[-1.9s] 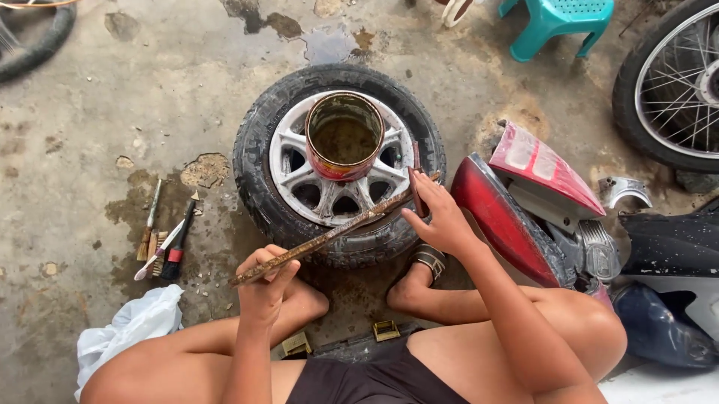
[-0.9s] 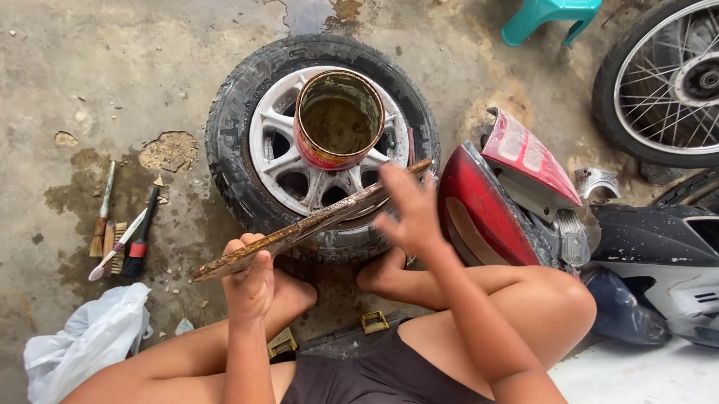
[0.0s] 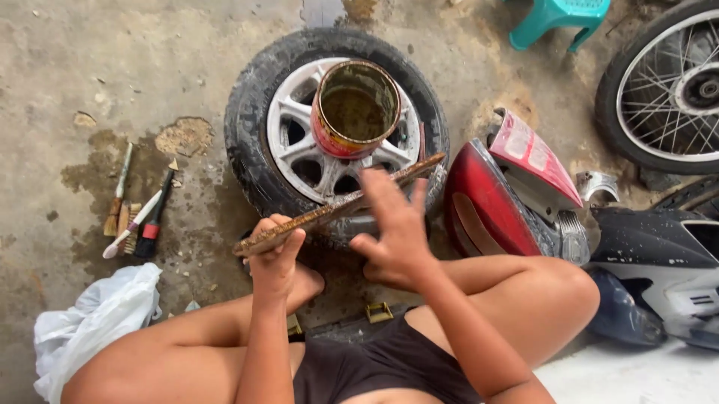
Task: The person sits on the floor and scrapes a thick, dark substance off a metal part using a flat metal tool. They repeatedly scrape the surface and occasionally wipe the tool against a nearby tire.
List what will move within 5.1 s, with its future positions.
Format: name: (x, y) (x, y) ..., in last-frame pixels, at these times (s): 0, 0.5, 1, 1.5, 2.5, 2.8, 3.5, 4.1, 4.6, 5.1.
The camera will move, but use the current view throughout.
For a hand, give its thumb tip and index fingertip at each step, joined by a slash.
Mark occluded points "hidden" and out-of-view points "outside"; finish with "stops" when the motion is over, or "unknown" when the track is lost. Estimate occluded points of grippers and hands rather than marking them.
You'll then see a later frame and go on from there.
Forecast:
rusty flat metal plate: (339, 206) (340, 212) (333, 209) (340, 214) (334, 210) (336, 215) (343, 214) (353, 219) (360, 212) (365, 211)
dark reddish-brown sandpaper piece: hidden hidden (316, 202) (414, 182) (422, 170) (417, 172) (406, 178) (390, 185) (380, 187) (369, 189)
left hand: (305, 232)/(275, 254) (307, 232)/(279, 253) (300, 234)/(277, 251) (309, 235)/(282, 256) (308, 225)/(285, 247) (311, 235)/(282, 256) (317, 236)/(289, 256) (336, 237)/(306, 262) (342, 232)/(323, 254) (349, 232)/(328, 251)
right hand: (345, 248)/(360, 176) (362, 220)/(382, 166) (303, 273)/(315, 193) (403, 193)/(410, 163) (422, 187)/(417, 158) (406, 202)/(409, 162) (386, 217)/(396, 163) (372, 234)/(388, 171) (364, 242)/(374, 172) (343, 262)/(363, 181)

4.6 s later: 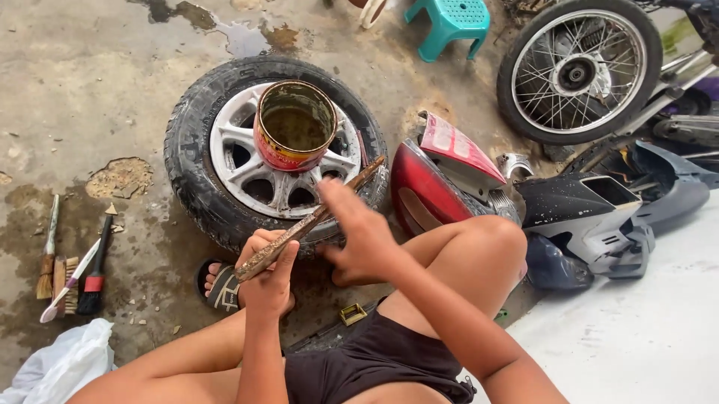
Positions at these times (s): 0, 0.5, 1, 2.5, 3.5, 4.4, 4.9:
dark reddish-brown sandpaper piece: (328, 196) (318, 199) hidden hidden hidden hidden (225, 251)
right hand: (320, 251)/(320, 183) (302, 273)/(311, 192) (313, 255)/(329, 184) (257, 326)/(259, 227) (261, 258)/(249, 222) (260, 262)/(243, 233) (259, 261)/(230, 239)

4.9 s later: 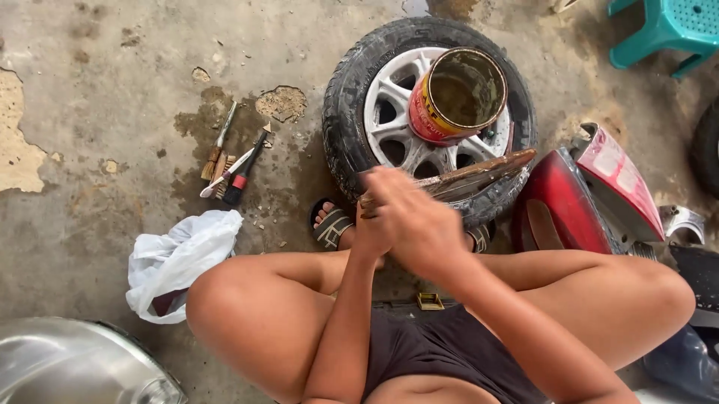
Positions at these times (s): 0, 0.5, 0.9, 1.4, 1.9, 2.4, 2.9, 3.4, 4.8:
rusty flat metal plate: (447, 185) (449, 179) (430, 173) (443, 188) (434, 173) (414, 182) (433, 185) (455, 201) (454, 183)
dark reddish-brown sandpaper piece: (365, 180) (350, 180) (339, 180) (406, 181) (357, 170) (393, 177) (362, 187) hidden (395, 198)
left hand: (419, 201)/(403, 213) (411, 206)/(397, 194) (375, 202)/(381, 176) (408, 205)/(392, 200) (401, 208)/(401, 193) (365, 192)/(364, 193) (380, 218)/(388, 208) (428, 221)/(414, 228) (402, 229)/(418, 198)
right hand: (392, 199)/(372, 169) (395, 199)/(387, 166) (390, 201)/(377, 169) (402, 199)/(393, 167) (371, 197)/(366, 159) (392, 195)/(381, 162) (384, 216)/(368, 183) (424, 218)/(411, 184) (411, 232)/(402, 190)

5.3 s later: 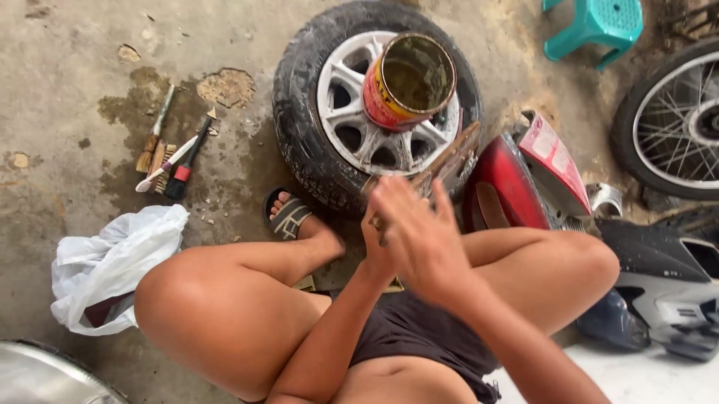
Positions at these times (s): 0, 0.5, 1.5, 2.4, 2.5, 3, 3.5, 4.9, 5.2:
rusty flat metal plate: (430, 175) (434, 171) (459, 126) (488, 137) (490, 136) (442, 71) (407, 94) (410, 123) (395, 127)
dark reddish-brown sandpaper piece: (373, 189) (371, 183) (440, 119) (464, 148) (464, 144) (430, 68) (390, 95) (359, 150) (349, 156)
left hand: (398, 215)/(397, 204) (412, 209)/(406, 202) (446, 147)/(441, 147) (452, 178)/(443, 191) (459, 175)/(447, 189) (420, 129)/(410, 145) (398, 162)/(389, 169) (389, 176)/(366, 207) (373, 179)/(366, 201)
right hand: (390, 227)/(381, 183) (393, 218)/(373, 178) (453, 146)/(437, 119) (458, 169)/(452, 146) (464, 160)/(455, 135) (438, 108)/(423, 73) (398, 130)/(384, 107) (380, 185)/(366, 148) (366, 200)/(348, 163)

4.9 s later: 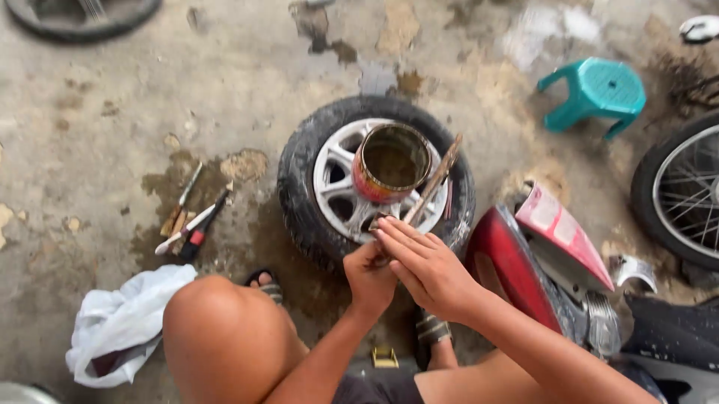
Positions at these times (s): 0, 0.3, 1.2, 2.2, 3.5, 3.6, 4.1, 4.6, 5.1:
rusty flat metal plate: (422, 200) (410, 203) (409, 205) (412, 210) (408, 207) (408, 210) (414, 202) (407, 203) (401, 202)
dark reddish-brown sandpaper piece: (380, 223) (372, 228) (366, 238) (368, 252) (463, 203) (462, 207) (458, 209) (451, 198) (402, 195)
left hand: (407, 245)/(389, 273) (393, 248)/(388, 268) (397, 247)/(390, 271) (403, 243)/(399, 262) (390, 253)/(383, 265) (388, 252)/(382, 265) (397, 243)/(389, 256) (393, 240)/(385, 252) (388, 242)/(380, 254)
right hand: (399, 252)/(386, 222) (388, 266)/(371, 234) (393, 264)/(369, 240) (381, 278)/(377, 266) (483, 196)/(475, 186) (480, 198)/(470, 188) (476, 202)/(462, 190) (460, 204)/(448, 191) (413, 220)/(395, 200)

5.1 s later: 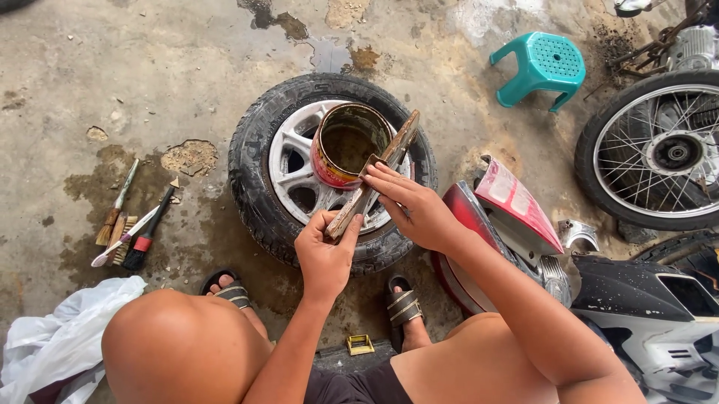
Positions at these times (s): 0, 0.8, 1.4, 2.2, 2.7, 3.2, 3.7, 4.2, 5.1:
rusty flat metal plate: (372, 176) (386, 181) (397, 189) (395, 192) (387, 189) (391, 185) (392, 184) (393, 186) (393, 179)
dark reddish-brown sandpaper piece: (372, 168) (338, 218) (343, 222) (349, 226) hidden hidden hidden hidden (377, 178)
left hand: (360, 219)/(353, 233) (371, 228)/(366, 238) (375, 232)/(368, 251) (377, 233)/(372, 255) (371, 227)/(362, 258) (375, 227)/(370, 243) (374, 227)/(369, 240) (373, 228)/(368, 247) (385, 244)/(375, 235)
right hand: (385, 194)/(365, 174) (368, 232)/(349, 220) (380, 222)/(368, 209) (374, 237)/(360, 226) (367, 234)/(351, 223) (375, 227)/(359, 214) (375, 227)/(360, 211) (372, 232)/(357, 215) (385, 218)/(370, 195)

